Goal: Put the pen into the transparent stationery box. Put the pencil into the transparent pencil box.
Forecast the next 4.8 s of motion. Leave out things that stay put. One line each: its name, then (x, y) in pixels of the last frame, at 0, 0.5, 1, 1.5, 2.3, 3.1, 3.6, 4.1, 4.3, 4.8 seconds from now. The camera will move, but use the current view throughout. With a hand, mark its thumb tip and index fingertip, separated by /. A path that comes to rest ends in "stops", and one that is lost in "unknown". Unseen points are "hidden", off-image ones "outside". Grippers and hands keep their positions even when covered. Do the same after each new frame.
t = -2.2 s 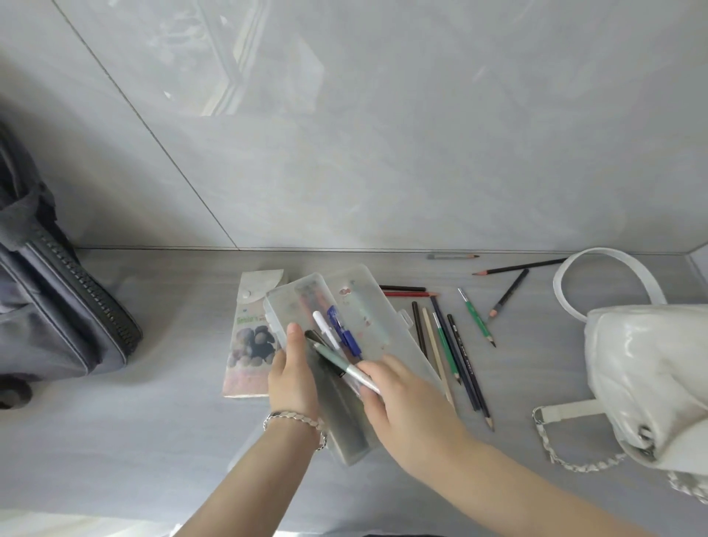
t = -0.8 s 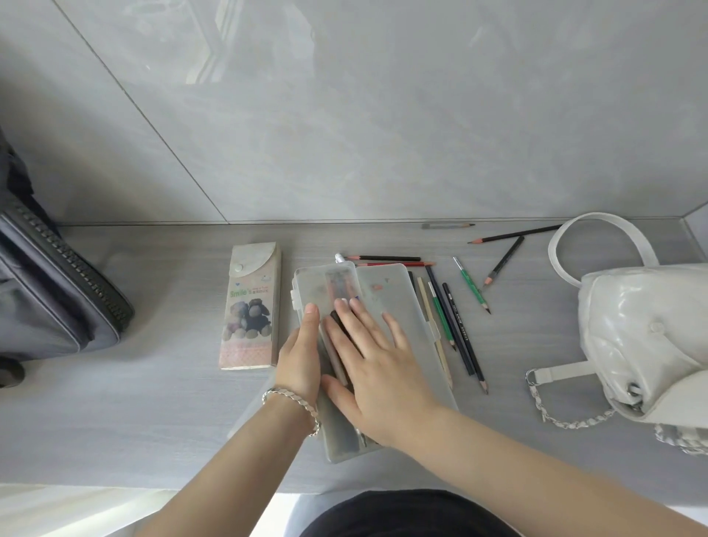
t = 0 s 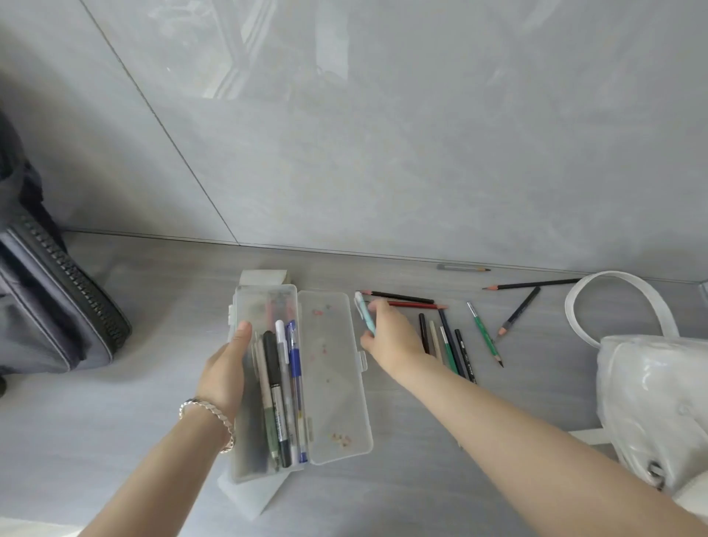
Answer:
clear stationery box with stickers: (297, 379) (353, 379) (378, 396) (375, 425) (367, 405) (371, 422) (308, 392) (200, 360) (196, 361) (198, 367)
green-white pen and black pen: (272, 399) (333, 382) (352, 399) (338, 447) (325, 430) (355, 444) hidden hidden hidden hidden
light blue pen: (366, 316) (375, 386) (427, 484) (402, 523) (378, 474) (408, 493) hidden hidden hidden hidden
plain frosted pencil box: (257, 487) (257, 487) (257, 487) (257, 487) (257, 487) (257, 487) (257, 487) (257, 487) (257, 487) (355, 471)
left hand: (248, 315)/(260, 333) (308, 328)/(322, 341) (332, 331)/(347, 335) (325, 360)/(352, 370) (302, 343)/(327, 361) (365, 393)/(365, 380) (343, 368)/(289, 340) (225, 343)/(203, 331) (253, 346)/(214, 316) (366, 399)/(325, 355)
right hand: (369, 331)/(369, 309) (343, 384)/(332, 338) (341, 416)/(354, 351) (320, 459)/(336, 386) (436, 363)/(423, 359) (382, 408)/(375, 393) (355, 407)/(343, 386) (345, 404)/(333, 397) (357, 403)/(344, 399) (378, 409)/(372, 404)

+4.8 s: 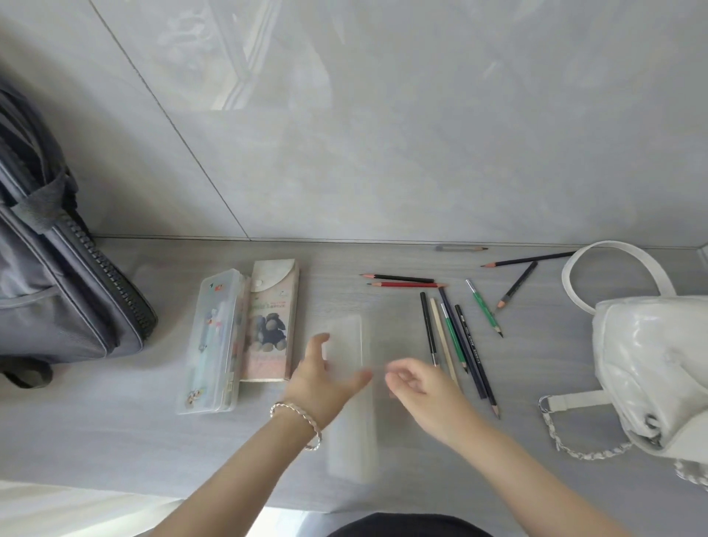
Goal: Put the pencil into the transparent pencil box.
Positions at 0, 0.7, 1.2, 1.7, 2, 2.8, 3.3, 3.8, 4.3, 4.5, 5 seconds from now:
plain frosted pencil box: (351, 396) (395, 358) (422, 371) (391, 364) (378, 364) (374, 371) (381, 365) (388, 359) (353, 352) (352, 353) (363, 357)
pair of long dark pencils: (470, 352) (470, 352) (470, 352) (470, 352) (476, 354) (478, 367) (518, 278) (386, 358) (353, 356) (351, 358) (361, 361)
wooden pencil and short black pencil: (437, 338) (437, 338) (437, 338) (437, 338) (437, 338) (437, 338) (437, 338) (437, 338) (434, 352) (432, 354) (448, 309)
left hand: (370, 367)/(331, 331) (401, 396)/(386, 328) (404, 372)/(378, 309) (381, 377)/(378, 353) (360, 368)/(360, 340) (357, 372)/(354, 346) (366, 356)/(365, 341) (369, 348)/(371, 337) (336, 340)/(323, 327) (334, 344)/(324, 331) (348, 346)/(323, 333)
right hand: (382, 375)/(375, 371) (386, 417)/(395, 334) (414, 347)/(401, 333) (428, 354)/(416, 349) (487, 371)/(466, 362) (497, 369)/(480, 376) (499, 240)/(497, 267) (361, 363)/(375, 356) (463, 379)/(446, 385) (470, 391)/(453, 392) (435, 276)/(419, 267)

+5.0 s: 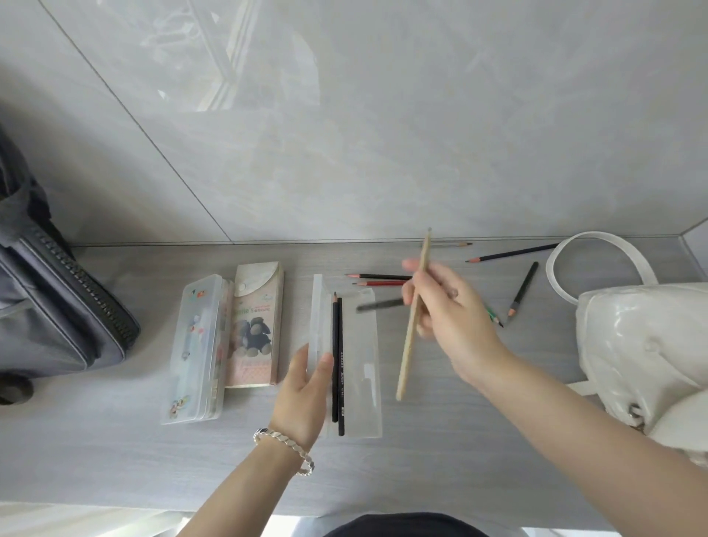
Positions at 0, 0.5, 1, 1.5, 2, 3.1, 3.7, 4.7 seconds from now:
plain frosted pencil box: (346, 359) (364, 376) (376, 371) (373, 367) (374, 342) (373, 340) (392, 340) (408, 314)
pair of long dark pencils: (337, 364) (361, 383) (373, 375) (383, 369) (395, 334) (375, 329) (406, 326) (433, 274)
wooden pencil and short black pencil: (412, 310) (396, 357) (383, 379) (390, 379) (416, 340) (387, 334) (421, 332) (448, 276)
pair of green pencils: (491, 314) (491, 314) (491, 314) (491, 314) (489, 307) (413, 331) (413, 362) (438, 324)
left hand: (330, 348)/(306, 336) (349, 367)/(348, 354) (362, 362)/(360, 335) (358, 360)/(360, 337) (361, 336)/(358, 316) (358, 329)/(357, 309) (375, 329)/(385, 318) (391, 300)/(394, 288)
right hand: (414, 274)/(398, 265) (388, 319)/(391, 328) (358, 367)/(369, 336) (361, 399)/(373, 366) (462, 318)/(476, 296) (412, 333)/(392, 322) (409, 392)/(384, 380) (543, 345)/(519, 324)

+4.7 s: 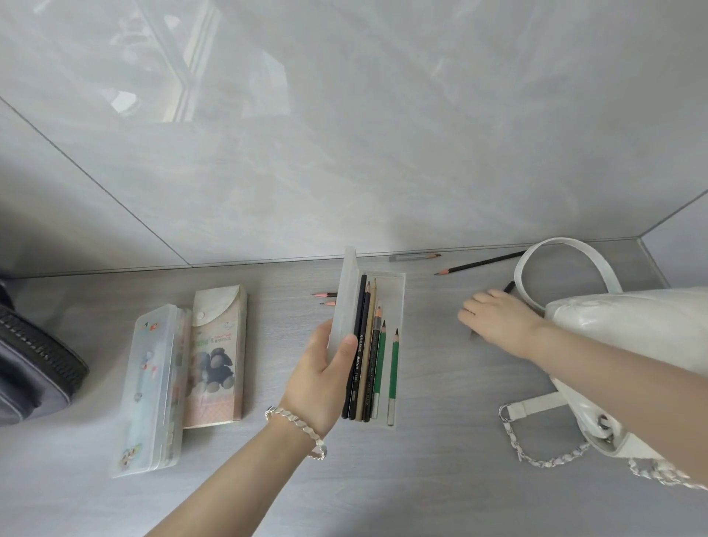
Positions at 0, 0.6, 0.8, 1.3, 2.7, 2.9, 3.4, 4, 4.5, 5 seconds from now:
plain frosted pencil box: (370, 343) (360, 321) (361, 322) (359, 348) (272, 336) (277, 342) (325, 354) (334, 363) (334, 363) (334, 324)
pair of long dark pencils: (357, 348) (347, 325) (348, 328) (349, 356) (265, 344) (271, 350) (316, 364) (324, 371) (325, 371) (327, 331)
wooden pencil and short black pencil: (370, 357) (359, 332) (358, 333) (359, 359) (278, 347) (283, 352) (329, 364) (337, 372) (340, 373) (340, 334)
pair of green pencils: (387, 373) (377, 340) (377, 344) (381, 380) (290, 352) (296, 361) (338, 372) hidden hidden (353, 351)
pair of black pencils, long and short: (494, 282) (465, 268) (434, 251) (383, 344) (287, 344) (291, 352) (334, 367) (335, 382) (335, 384) (338, 339)
red pencil and black pencil: (334, 299) (334, 299) (334, 299) (334, 299) (341, 299) (357, 307) (341, 353) (345, 366) (348, 372) (345, 334)
left hand: (351, 329)/(354, 315) (342, 311)/(344, 298) (344, 316)/(346, 300) (346, 341)/(347, 319) (251, 328)/(238, 313) (258, 333)/(244, 319) (310, 347)/(294, 328) (321, 359)/(313, 340) (317, 357)/(316, 336) (319, 324)/(313, 305)
right hand: (513, 357)/(489, 336) (447, 290)/(440, 280) (426, 222)/(415, 217) (355, 294)/(374, 265) (374, 303)/(355, 291) (373, 321)/(375, 317) (345, 353)/(342, 343) (347, 353)/(343, 338) (337, 353)/(337, 314) (355, 330)/(366, 288)

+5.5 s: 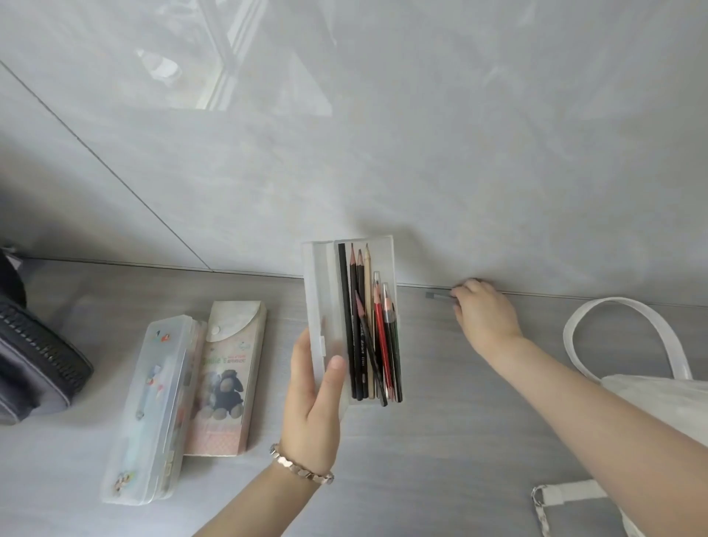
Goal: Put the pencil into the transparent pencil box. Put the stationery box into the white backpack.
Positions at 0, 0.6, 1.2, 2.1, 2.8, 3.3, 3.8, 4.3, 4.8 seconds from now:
plain frosted pencil box: (354, 321) (354, 386) (361, 405) (365, 424) (360, 415) (318, 401) (280, 387) stops
pair of long dark pencils: (351, 322) (344, 395) (349, 409) (354, 436) hidden hidden hidden hidden hidden
wooden pencil and short black pencil: (370, 326) (358, 398) (367, 407) (371, 441) hidden hidden hidden hidden hidden
pair of green pencils: (389, 350) (374, 420) hidden hidden hidden hidden hidden hidden hidden
pair of black pencils, long and short: (374, 345) (353, 432) (359, 463) (382, 445) hidden hidden hidden hidden hidden
red pencil and black pencil: (386, 343) (375, 408) (387, 418) (395, 449) hidden hidden hidden hidden hidden
short silver pencil: (451, 297) (417, 369) (380, 406) hidden hidden hidden hidden hidden hidden
white quilted backpack: (664, 432) (664, 432) (664, 432) (664, 432) (664, 432) (664, 432) (664, 432) (670, 438) (639, 464)
left hand: (345, 350)/(337, 310) (341, 380)/(327, 358) (347, 407)/(333, 371) (350, 417)/(344, 387) (389, 465)/(346, 391) (339, 416)/(307, 370) (355, 417)/(348, 383) (585, 500)/(563, 477) outside
right hand: (462, 305)/(459, 298) (412, 359)/(409, 360) (334, 463)/(357, 461) (370, 415)/(390, 441) (374, 428)/(380, 491) (381, 442)/(376, 468) (459, 476)/(446, 468) outside outside

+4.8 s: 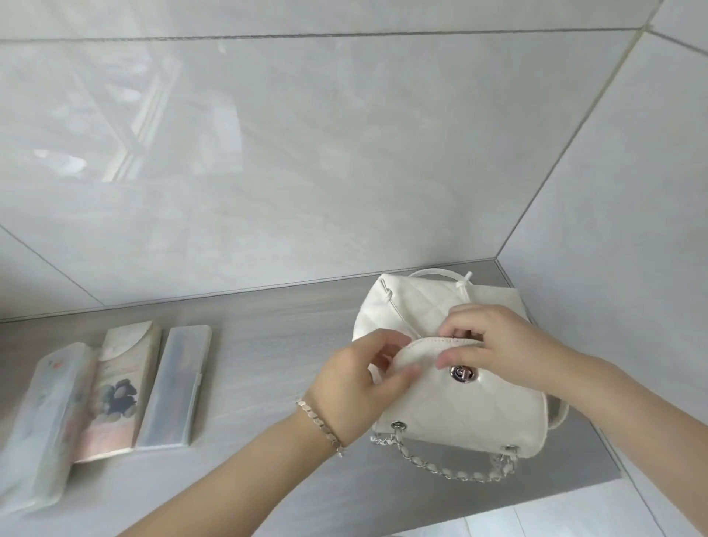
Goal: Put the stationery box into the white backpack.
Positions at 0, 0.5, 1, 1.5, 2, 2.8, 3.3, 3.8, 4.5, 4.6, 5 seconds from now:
white quilted backpack: (451, 365) (273, 373) (277, 391) (277, 392) (263, 390) (272, 385) (254, 395) (257, 372) (266, 372) stops
left hand: (428, 367)/(422, 350) (224, 367)/(222, 385) (241, 391)/(238, 406) (239, 393)/(237, 403) (191, 404)/(216, 420) (199, 485)/(206, 457) (207, 468)/(207, 458) (208, 380)/(194, 389) (216, 275)/(210, 280) (227, 289)/(216, 295) (157, 311)/(172, 332)
right hand: (427, 364)/(441, 357) (237, 365)/(254, 364) (248, 412)/(257, 418) (257, 414)/(259, 426) (242, 436)/(226, 417) (234, 399)/(276, 386) (204, 324)/(222, 328) (208, 453)/(199, 452) (273, 453)/(249, 446) (273, 472)/(250, 453) (242, 323)/(243, 292)

